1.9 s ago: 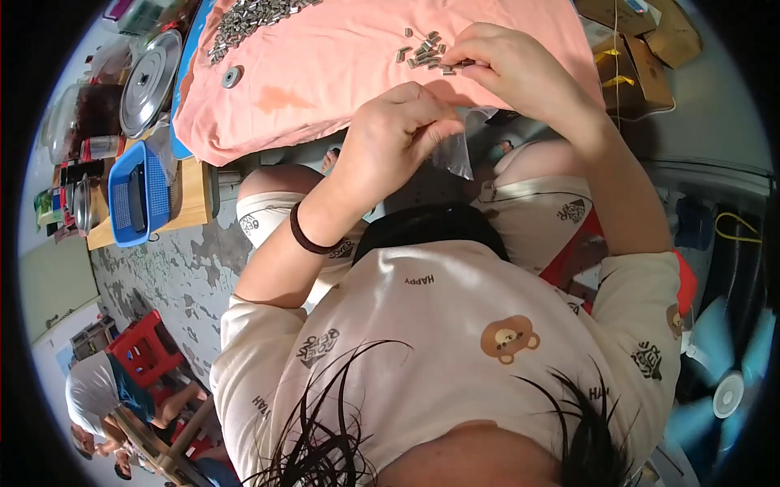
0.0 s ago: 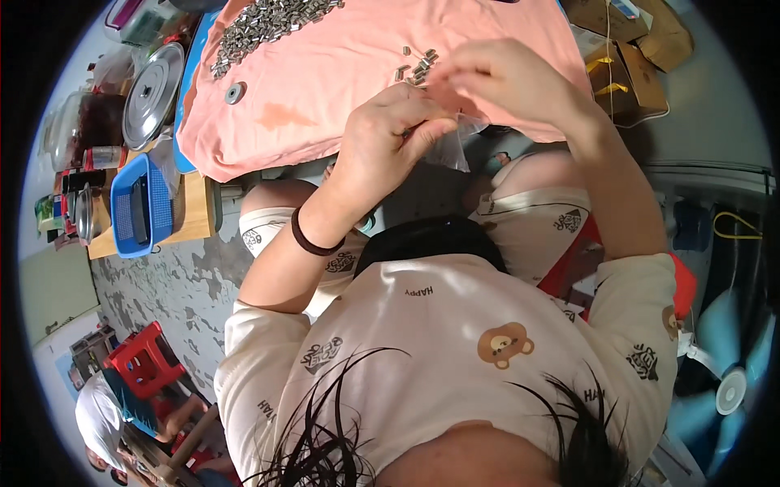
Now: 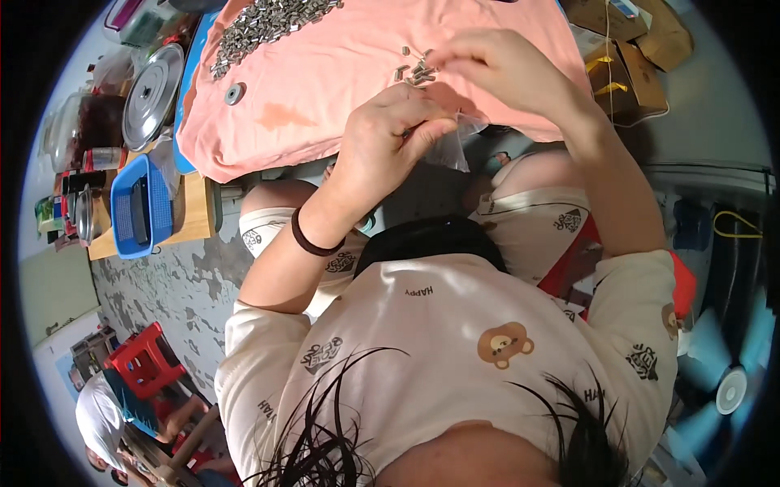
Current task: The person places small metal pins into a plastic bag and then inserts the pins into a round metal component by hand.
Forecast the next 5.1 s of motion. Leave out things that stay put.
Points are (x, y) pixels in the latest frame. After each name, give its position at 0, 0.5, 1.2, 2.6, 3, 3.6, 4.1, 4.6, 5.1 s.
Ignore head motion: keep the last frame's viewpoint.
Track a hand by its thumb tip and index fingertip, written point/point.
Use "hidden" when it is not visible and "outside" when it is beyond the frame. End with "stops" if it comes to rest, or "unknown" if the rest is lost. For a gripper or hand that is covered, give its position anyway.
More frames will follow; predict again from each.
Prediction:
clear plastic bag: (451, 141) (444, 145) (442, 145) (430, 151) (428, 150) (422, 150) (418, 151) (422, 169) (423, 169)
small bunch of metal pins: (420, 71) (443, 96) hidden hidden hidden hidden hidden hidden (411, 166)
left hand: (447, 128)/(443, 118) (446, 123)/(443, 112) (443, 121)/(440, 112) (428, 129)/(425, 118) (424, 128)/(420, 118) (419, 126)/(417, 114) (410, 125)/(411, 118) (408, 165)/(405, 156) (405, 186)/(402, 177)
right hand: (453, 72)/(431, 68) (450, 90)/(432, 87) (452, 92)/(432, 95) (420, 73)/(411, 67) (431, 104)/(413, 97) (440, 111)/(401, 98) (460, 139)/(438, 119) (475, 162)/(467, 155) (470, 180)/(463, 170)

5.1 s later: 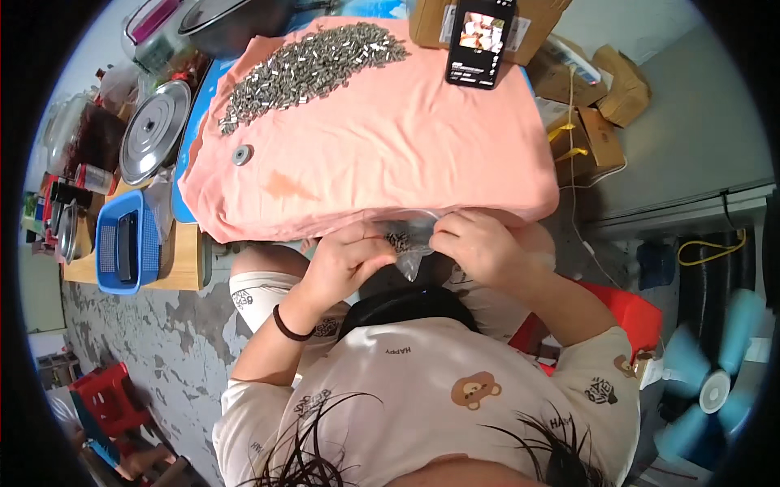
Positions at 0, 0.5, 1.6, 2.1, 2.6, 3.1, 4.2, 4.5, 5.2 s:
clear plastic bag: (408, 245) (392, 254) (131, 368) (95, 233) (138, 221) (132, 217) (120, 222) stops
round metal ring gauge: (243, 155) (243, 155) (243, 155) (243, 155) (243, 155) (243, 155) (248, 149) (238, 141) (344, 88)
small bunch of metal pins: (397, 241) (382, 254) (191, 383) (118, 235) hidden hidden hidden hidden hidden
pink cloth: (372, 136) (372, 136) (340, 153) (345, 144) (342, 135) (345, 132) (358, 140) stops
left hand: (392, 260)/(389, 252) (369, 277)/(366, 266) unknown
right hand: (449, 254)/(443, 245) (429, 271)/(422, 267) (430, 271)/(401, 259) (444, 249)/(427, 243) (430, 243)/(413, 234) (396, 219)/(379, 210) (331, 91)/(328, 92) (331, 100)/(333, 101) (363, 82)/(358, 77)

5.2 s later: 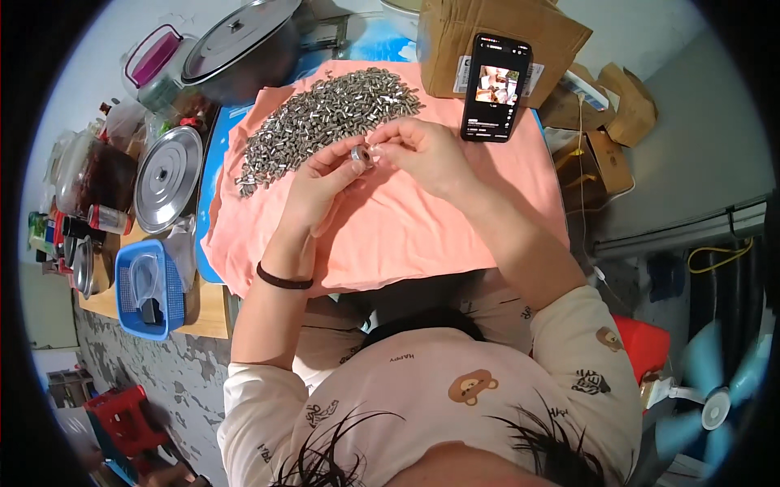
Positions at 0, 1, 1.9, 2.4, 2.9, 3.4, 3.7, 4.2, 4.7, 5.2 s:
round metal ring gauge: (361, 156) (371, 163) (356, 148) (403, 194) (372, 160) (375, 160) (376, 163) (387, 166) stops
small metal pin: (372, 153) (376, 165) (396, 198) stops
left hand: (358, 162)/(363, 139) (372, 174)/(373, 150) (361, 162)/(365, 139) (405, 202)/(413, 177) (372, 168)/(375, 146) (373, 169)/(375, 146) (377, 172)/(378, 150) (391, 177)/(393, 156) (387, 173)/(390, 151) (384, 172)/(388, 149)
right hand: (379, 147)/(373, 141) (387, 163)/(385, 157) (402, 122)/(400, 117) (404, 133)/(407, 130) (387, 155)/(383, 152) (388, 158)/(386, 155) (390, 161)/(388, 159) (399, 116)/(398, 110) (402, 126)/(402, 121) (398, 161)/(396, 158)

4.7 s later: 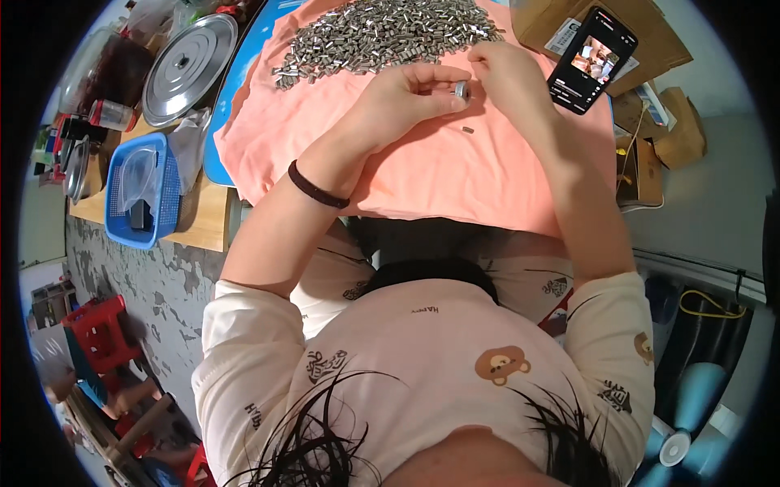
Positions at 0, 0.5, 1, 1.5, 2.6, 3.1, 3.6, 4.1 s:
right hand: (480, 61)/(479, 56) (475, 92)/(473, 89) (486, 83)/(483, 86) (483, 62)/(482, 59) (477, 85)/(479, 84) (479, 57)/(476, 53) (475, 82)/(474, 73) (472, 93)/(472, 88)

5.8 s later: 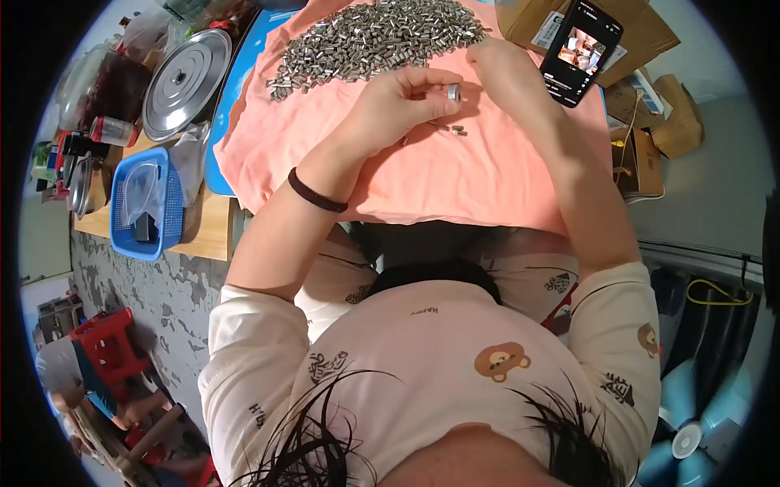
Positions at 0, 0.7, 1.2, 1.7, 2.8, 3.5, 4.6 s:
small metal pin: hidden (453, 89) (463, 103) hidden hidden hidden hidden
right hand: (478, 61)/(476, 57) (459, 92)/(456, 86) (470, 94)/(466, 92) (465, 58)/(464, 54) (462, 93)/(460, 89) (459, 48)/(460, 42) (464, 89)/(462, 92)

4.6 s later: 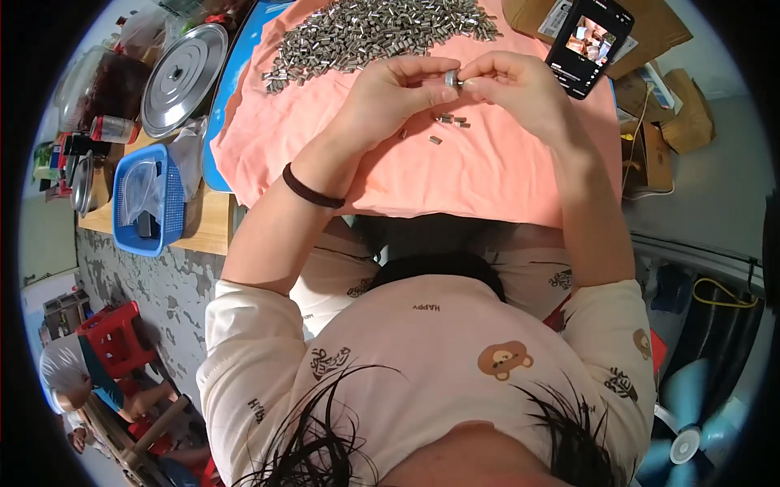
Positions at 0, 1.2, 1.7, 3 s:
round metal ring gauge: (452, 80) (443, 70) (445, 76) (472, 90)
left hand: (447, 87)/(453, 66) (440, 78)/(447, 61) (445, 87)/(447, 68) (482, 103)/(492, 88)
right hand: (466, 77)/(464, 79) (465, 67)/(456, 61) (462, 76)/(462, 74) (738, 298)/(746, 264)

